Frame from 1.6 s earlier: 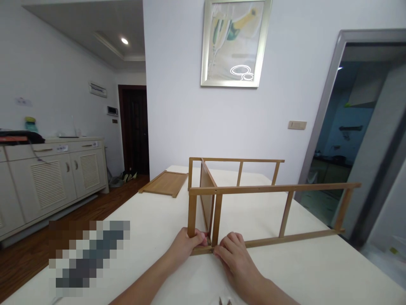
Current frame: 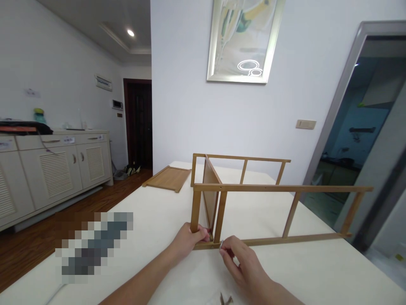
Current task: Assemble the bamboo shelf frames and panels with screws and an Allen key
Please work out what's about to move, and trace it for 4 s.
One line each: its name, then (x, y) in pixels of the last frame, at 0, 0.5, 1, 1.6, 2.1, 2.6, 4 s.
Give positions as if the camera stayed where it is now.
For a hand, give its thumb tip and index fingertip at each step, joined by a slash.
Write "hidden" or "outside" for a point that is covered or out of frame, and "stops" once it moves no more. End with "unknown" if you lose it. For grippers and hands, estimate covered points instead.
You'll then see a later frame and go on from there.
small silver Allen key: (221, 246) (228, 249) (229, 258) (220, 254) (219, 256) (215, 255) (215, 258)
right hand: (224, 250)/(223, 255) (228, 253)/(225, 243) (229, 261)/(228, 257) (225, 266)/(225, 271) (226, 264)/(221, 271) (225, 263)/(223, 275) (224, 268)/(219, 268)

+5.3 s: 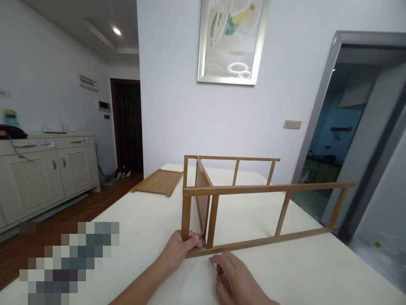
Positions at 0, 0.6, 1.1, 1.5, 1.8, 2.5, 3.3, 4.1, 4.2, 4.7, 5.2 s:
small silver Allen key: (213, 264) (208, 264) (205, 271) (214, 277) (216, 264) (207, 267) (207, 265) stops
right hand: (224, 278)/(210, 266) (219, 278)/(207, 269) (222, 278)/(208, 278) (224, 279)/(214, 281) (227, 281)/(219, 271) (220, 261)/(213, 258) (214, 276)/(206, 279) (214, 270)/(207, 274) (215, 267)/(208, 272) (215, 270)/(209, 274) (215, 273)/(208, 279)

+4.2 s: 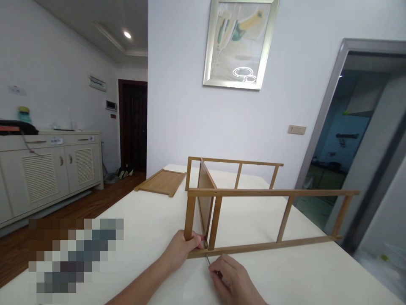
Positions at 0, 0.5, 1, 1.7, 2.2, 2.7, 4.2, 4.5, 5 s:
small silver Allen key: (209, 263) (209, 263) (208, 263) (208, 263) (208, 263) (208, 268) (216, 262) (212, 262) (224, 258)
right hand: (216, 269)/(210, 274) (217, 272)/(210, 275) (216, 274)/(209, 280) (212, 273)/(207, 278) (210, 274)/(203, 277) (214, 273)/(218, 285) (221, 273)/(223, 277) (221, 268)/(221, 272) (222, 257)/(218, 257)

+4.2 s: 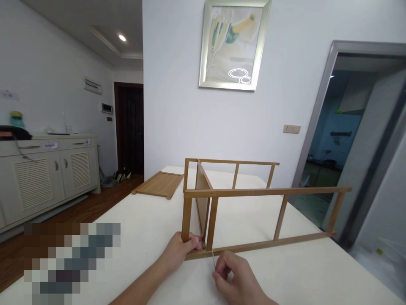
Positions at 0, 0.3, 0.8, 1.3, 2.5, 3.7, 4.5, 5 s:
small silver Allen key: (214, 262) (210, 263) (221, 258) (209, 282) (206, 265) stops
right hand: (219, 273)/(220, 276) (218, 268)/(219, 272) (219, 257)/(215, 257) (211, 267)/(213, 269) (210, 268)/(209, 273) (212, 278)/(207, 287) (213, 270)/(208, 279) (212, 280)/(208, 291)

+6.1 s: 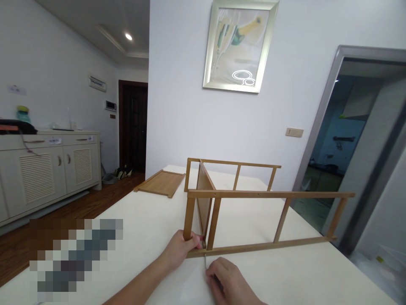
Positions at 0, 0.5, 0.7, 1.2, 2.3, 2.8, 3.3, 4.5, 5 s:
small silver Allen key: (206, 264) (206, 268) (206, 268) (215, 270) (212, 264) (211, 259) (211, 260) (207, 265) (207, 264)
right hand: (214, 276)/(208, 281) (212, 276)/(212, 286) (213, 278)/(212, 286) (218, 270)/(215, 274) (220, 263)/(219, 264) (217, 255)/(217, 265) (212, 262)/(211, 269) (209, 277)/(206, 288) (209, 277)/(206, 289)

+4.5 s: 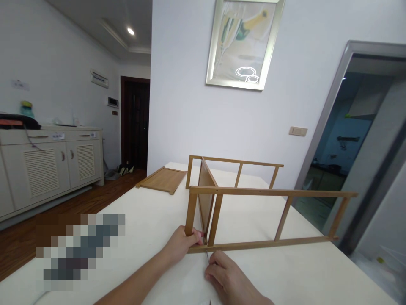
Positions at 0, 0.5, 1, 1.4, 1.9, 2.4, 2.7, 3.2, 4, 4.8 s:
right hand: (210, 273)/(207, 283) (210, 272)/(207, 284) (209, 272)/(206, 280) (203, 270)/(201, 279) (208, 271)/(204, 276) (206, 270)/(204, 277) (207, 269)/(203, 274) (208, 270)/(205, 275) (211, 272)/(203, 277) (219, 272)/(212, 276)

